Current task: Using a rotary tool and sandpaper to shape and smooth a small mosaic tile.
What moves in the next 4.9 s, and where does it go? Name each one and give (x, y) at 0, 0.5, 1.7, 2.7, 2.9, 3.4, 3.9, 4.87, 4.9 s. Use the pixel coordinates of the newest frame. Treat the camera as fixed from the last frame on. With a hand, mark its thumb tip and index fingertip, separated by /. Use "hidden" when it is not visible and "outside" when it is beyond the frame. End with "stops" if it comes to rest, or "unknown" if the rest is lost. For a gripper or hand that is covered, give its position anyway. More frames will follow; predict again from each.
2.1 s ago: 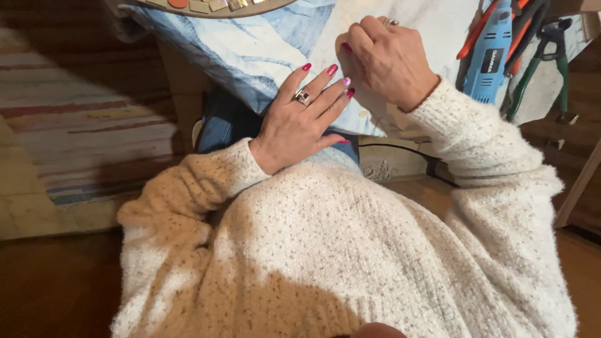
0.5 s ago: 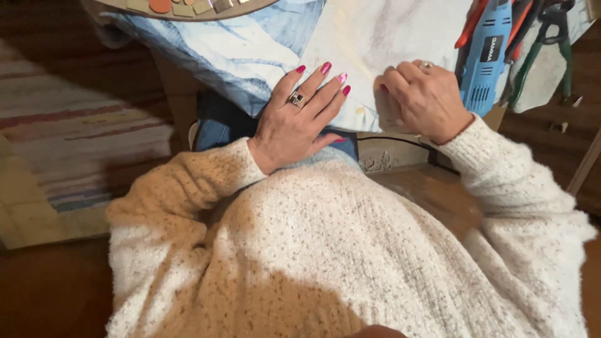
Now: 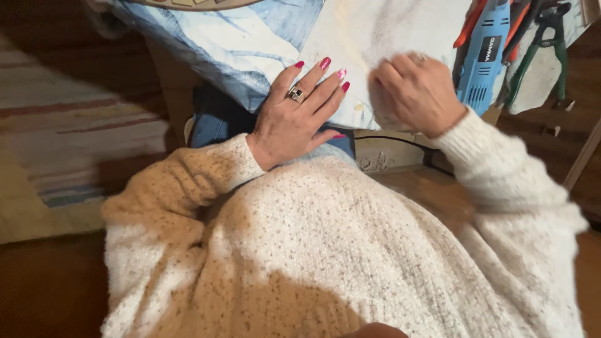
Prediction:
right hand: (375, 71)/(381, 72) (332, 41)/(343, 40) (380, 81)/(387, 91) (341, 50)/(353, 45) (331, 39)/(341, 41) (335, 33)/(346, 30) (364, 54)/(368, 51) (386, 79)/(383, 76) (393, 85)/(387, 83)

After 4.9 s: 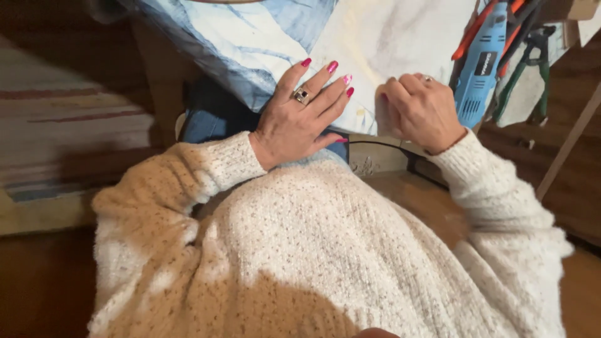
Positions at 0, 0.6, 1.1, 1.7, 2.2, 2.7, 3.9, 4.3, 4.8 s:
right hand: (391, 93)/(386, 90) (371, 71)/(378, 75) (379, 89)/(373, 88) (386, 96)/(379, 97) (369, 76)/(369, 76) (344, 30)/(344, 37) (340, 43)/(353, 56) (344, 58)/(355, 64) (381, 88)/(383, 94)

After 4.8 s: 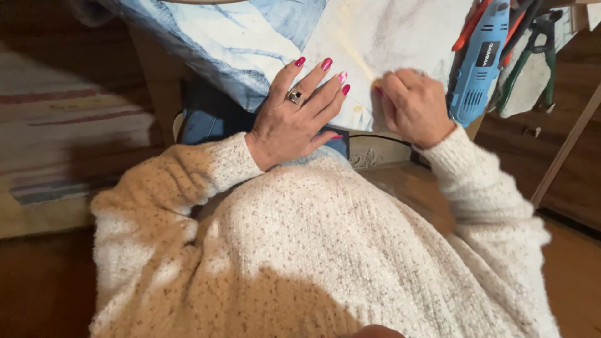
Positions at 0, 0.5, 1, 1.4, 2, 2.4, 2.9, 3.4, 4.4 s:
small yellow mosaic tile: (376, 85) (377, 84) (378, 83) (364, 72) (362, 80) (361, 85) (360, 93) (354, 88) (365, 99)
left hand: (335, 134)/(344, 86) (333, 134)/(345, 88) (336, 130)/(346, 85) (335, 133)/(347, 85) (335, 131)/(347, 84) (330, 133)/(342, 87) (343, 103)/(353, 64) (343, 97)/(358, 72) (350, 114)/(369, 85)
right hand: (380, 82)/(382, 89) (392, 91)/(388, 96) (383, 82)/(383, 100) (369, 72)/(370, 73) (382, 78)/(382, 85) (370, 69)/(370, 70) (366, 94)/(359, 104) (370, 88)/(351, 98) (370, 91)/(364, 100)

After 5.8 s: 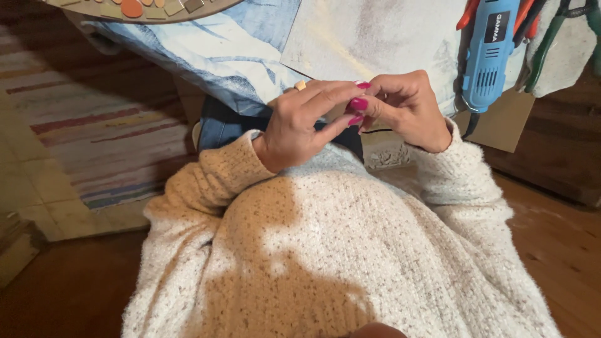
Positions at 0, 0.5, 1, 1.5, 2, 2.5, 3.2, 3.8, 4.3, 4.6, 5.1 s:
left hand: (356, 114)/(363, 88) (347, 107)/(357, 89) (351, 105)/(358, 90) (348, 104)/(358, 92) (346, 101)/(355, 89) (349, 105)/(355, 88) (345, 104)/(353, 92) (346, 104)/(351, 99) (341, 101)/(343, 89) (342, 125)/(341, 86) (344, 124)/(342, 86)
right hand: (358, 103)/(361, 110) (360, 90)/(366, 111) (382, 75)/(360, 106) (366, 92)/(362, 114) (366, 99)/(358, 112) (366, 99)/(359, 116) (362, 96)/(360, 114) (367, 90)/(365, 112) (365, 70)/(374, 78) (340, 37)/(341, 36) (349, 38)/(358, 48)

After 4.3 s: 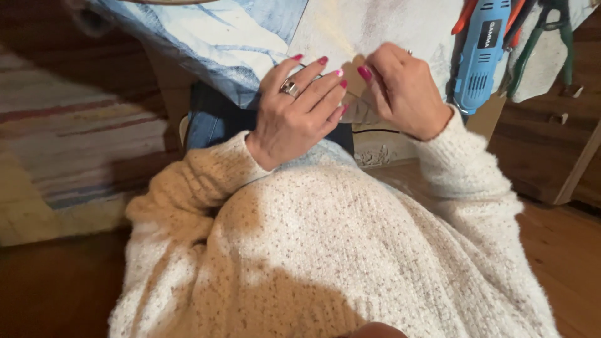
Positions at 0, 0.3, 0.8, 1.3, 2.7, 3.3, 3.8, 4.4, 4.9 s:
small yellow mosaic tile: hidden hidden hidden hidden hidden (374, 82) (359, 57) (340, 23) (363, 62)
left hand: (341, 97)/(344, 84) (339, 121)/(341, 81) stops
right hand: (365, 68)/(373, 76) (344, 32)/(345, 31) (351, 34)/(359, 46) (363, 55)/(365, 62) (338, 14)/(336, 17) (379, 77)/(375, 90) (375, 74)/(377, 78) (342, 26)/(350, 32) (364, 60)/(371, 64)

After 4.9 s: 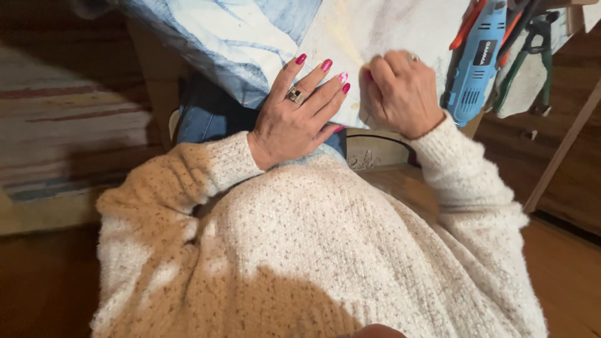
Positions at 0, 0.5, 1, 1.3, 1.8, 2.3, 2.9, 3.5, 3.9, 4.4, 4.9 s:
small yellow mosaic tile: (365, 69) (358, 61) (363, 64) (354, 52) (367, 80) (361, 61) (349, 31) (371, 92) (365, 90) (360, 90) (359, 87)
left hand: (338, 125)/(344, 87) (337, 127)/(344, 89) (338, 126)/(345, 88) (339, 128)/(345, 90) (338, 130)/(346, 92) (337, 128)/(346, 91) (339, 127)/(347, 88) (350, 105)/(366, 67) (355, 101)/(372, 72) (352, 101)/(367, 74) (345, 105)/(361, 79)
right hand: (366, 67)/(373, 72) (361, 60)/(368, 68) (368, 67)/(370, 71) (356, 52)/(364, 63) (372, 84)/(384, 103) (370, 72)/(364, 65) (353, 41)/(360, 43) (376, 99)/(374, 112) (371, 96)/(368, 107) (374, 92)/(362, 113) (360, 92)/(358, 112)

